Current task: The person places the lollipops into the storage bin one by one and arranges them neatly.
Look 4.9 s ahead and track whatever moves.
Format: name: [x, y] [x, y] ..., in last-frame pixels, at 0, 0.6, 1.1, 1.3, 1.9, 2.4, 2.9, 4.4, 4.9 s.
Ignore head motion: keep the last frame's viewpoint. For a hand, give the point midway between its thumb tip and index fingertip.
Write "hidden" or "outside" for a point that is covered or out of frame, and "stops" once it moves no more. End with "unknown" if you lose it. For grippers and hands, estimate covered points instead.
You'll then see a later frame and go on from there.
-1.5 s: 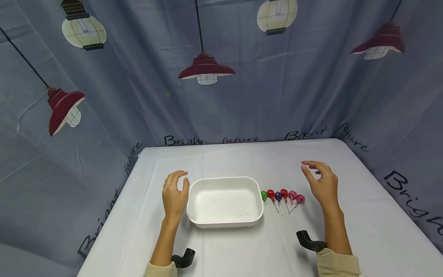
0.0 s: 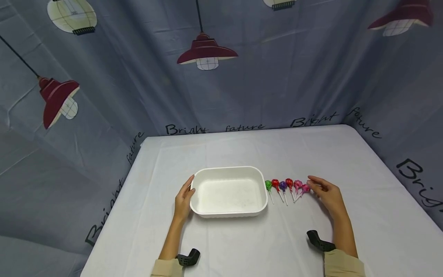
bright pink lollipop: [305, 189] [305, 189] [305, 189] [305, 189] [306, 190] [306, 192] [306, 191] [275, 162] [256, 159]
right hand: [315, 181] [313, 185] [312, 187] [312, 188] [312, 188] [312, 191] [312, 190] [281, 160] [261, 158]

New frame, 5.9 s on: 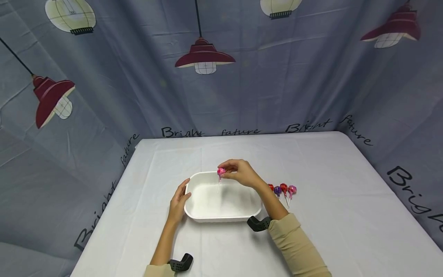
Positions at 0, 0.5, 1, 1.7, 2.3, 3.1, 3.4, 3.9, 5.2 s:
bright pink lollipop: [221, 173] [210, 179] [203, 182] [201, 191] [200, 193] stops
right hand: [225, 172] [214, 179] [207, 183] [206, 190] [205, 192] [204, 194] [204, 194] [206, 192] [226, 174]

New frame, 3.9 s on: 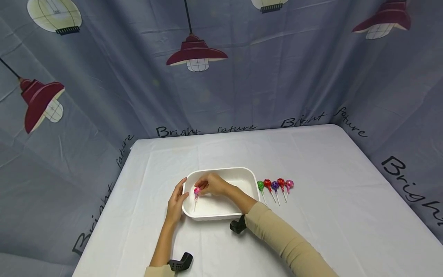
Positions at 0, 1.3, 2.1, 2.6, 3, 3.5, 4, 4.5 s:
right hand: [203, 191] [223, 172] [278, 155] [296, 164] [298, 171] [295, 176] [292, 180] [292, 181]

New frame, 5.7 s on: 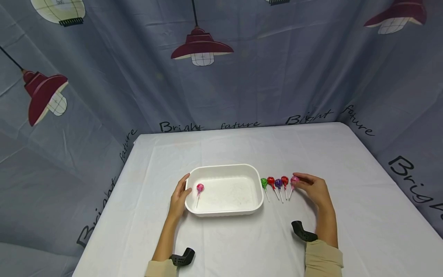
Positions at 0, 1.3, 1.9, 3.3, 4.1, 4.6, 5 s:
pink lollipop: [294, 182] [261, 166] [236, 169] [209, 187] stops
right hand: [299, 179] [266, 164] [241, 168] [211, 185] [209, 187] [210, 186] [214, 182]

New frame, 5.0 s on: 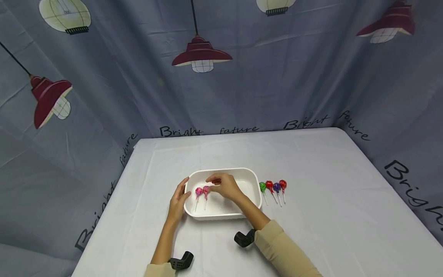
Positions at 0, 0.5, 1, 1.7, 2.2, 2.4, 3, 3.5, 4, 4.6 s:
red lollipop: [283, 185] [283, 185] [283, 185] [283, 185] [283, 184] [283, 184] [283, 184] [284, 184] [284, 179] [272, 174]
right hand: [213, 185] [229, 175] [275, 164] [290, 177] [288, 182] [288, 183] [289, 184] [290, 182] [288, 178] [277, 173]

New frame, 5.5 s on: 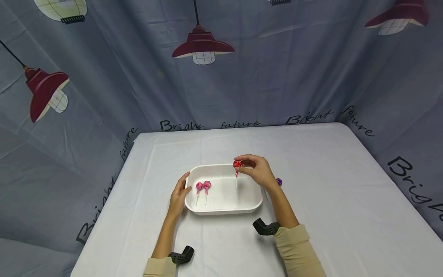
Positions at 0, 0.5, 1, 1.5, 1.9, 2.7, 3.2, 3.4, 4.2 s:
red lollipop: [237, 165] [223, 170] [215, 174] [214, 178] [213, 180] [213, 183] stops
right hand: [241, 165] [227, 169] [219, 173] [217, 177] [217, 180] [218, 182] stops

